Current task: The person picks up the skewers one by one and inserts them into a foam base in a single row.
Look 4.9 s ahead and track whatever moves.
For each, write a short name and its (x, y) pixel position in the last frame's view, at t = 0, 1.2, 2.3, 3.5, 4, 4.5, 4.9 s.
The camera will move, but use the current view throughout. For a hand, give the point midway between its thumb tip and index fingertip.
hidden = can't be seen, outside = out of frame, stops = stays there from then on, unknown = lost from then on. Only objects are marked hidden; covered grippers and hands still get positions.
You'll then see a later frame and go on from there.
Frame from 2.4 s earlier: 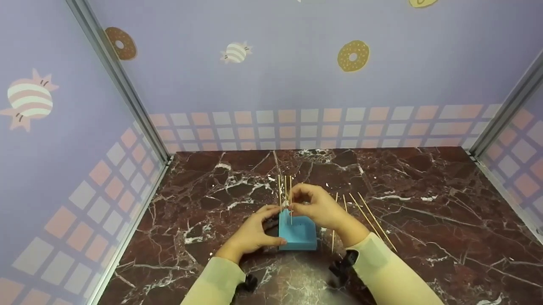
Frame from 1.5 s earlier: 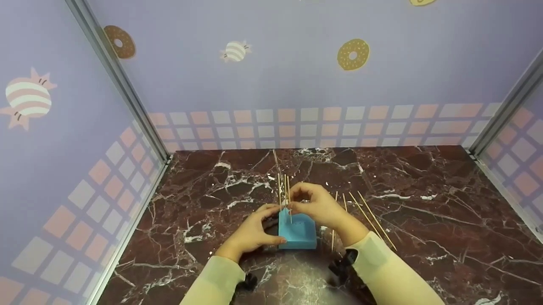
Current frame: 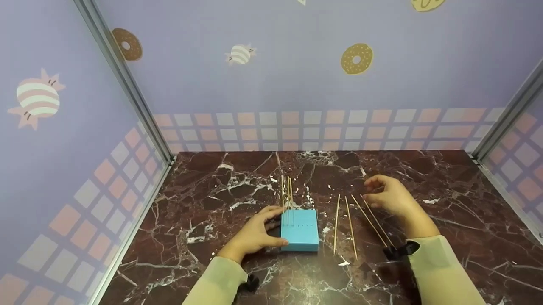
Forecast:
thin wooden skewer: (378, 223) (383, 222) (383, 208) (351, 184) (329, 182) (312, 183) (304, 189)
right hand: (360, 188) (377, 216) (372, 198) (346, 180) (325, 178) (306, 182) (299, 189)

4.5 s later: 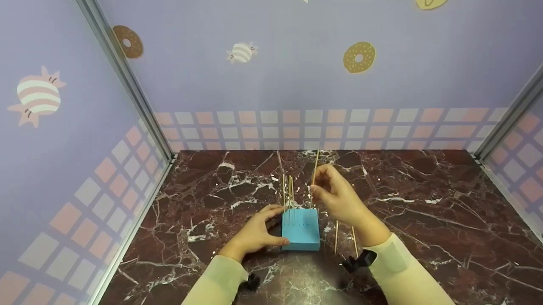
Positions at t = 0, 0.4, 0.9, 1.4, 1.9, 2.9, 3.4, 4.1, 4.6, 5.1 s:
thin wooden skewer: (314, 182) (306, 189) (301, 195) (300, 196) (300, 198) stops
right hand: (308, 181) (300, 188) (295, 194) (293, 196) (295, 198) (294, 203) (293, 203) (317, 193) (346, 190) (359, 198)

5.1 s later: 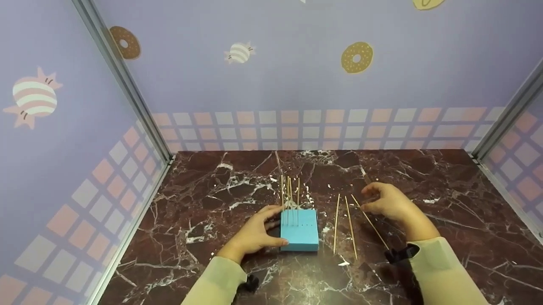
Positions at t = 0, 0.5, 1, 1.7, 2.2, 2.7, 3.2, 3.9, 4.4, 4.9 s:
thin wooden skewer: (370, 222) (370, 222) (370, 223) (376, 219) (376, 210) (364, 198) (354, 191) (333, 185) (318, 183) (310, 191)
right hand: (358, 198) (361, 213) (365, 219) (372, 215) (367, 203) (356, 193) (348, 187) (328, 183) (312, 184) (304, 192)

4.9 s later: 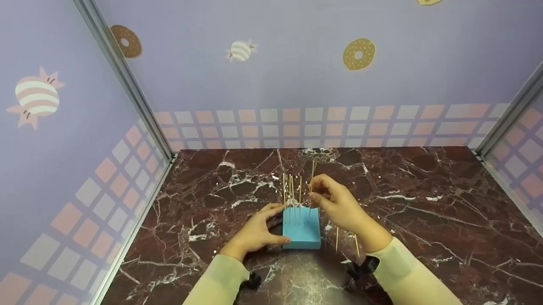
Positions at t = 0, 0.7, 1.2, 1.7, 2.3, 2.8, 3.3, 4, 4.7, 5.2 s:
thin wooden skewer: (311, 189) (307, 195) (307, 195) (305, 197) stops
right hand: (306, 190) (302, 195) (301, 195) (300, 198) (301, 201) (300, 203) (300, 203) (303, 202) (340, 192) (345, 205)

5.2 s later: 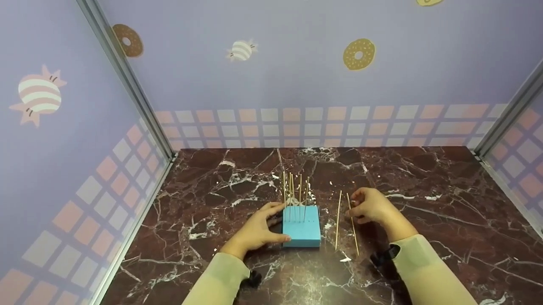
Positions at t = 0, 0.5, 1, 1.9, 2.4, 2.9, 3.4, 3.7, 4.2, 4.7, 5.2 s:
thin wooden skewer: (353, 224) (353, 223) (355, 223) (361, 216) (355, 206) (343, 192) (325, 182) (319, 186) (315, 189) (314, 192) (312, 193)
right hand: (345, 204) (346, 214) (351, 213) (350, 205) (346, 196) (338, 184) (319, 176) (313, 181) (311, 186) (309, 187) (307, 189)

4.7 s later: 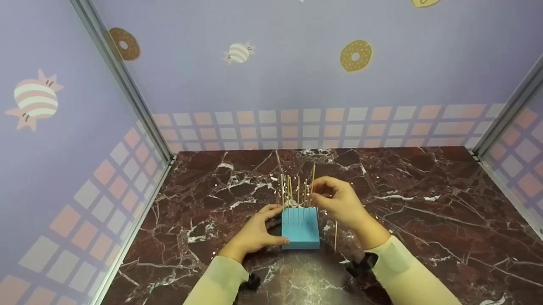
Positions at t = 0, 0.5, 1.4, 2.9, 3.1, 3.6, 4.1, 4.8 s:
right hand: (307, 189) (305, 192) (304, 198) (304, 203) (305, 204) (321, 194) (330, 202) (330, 213)

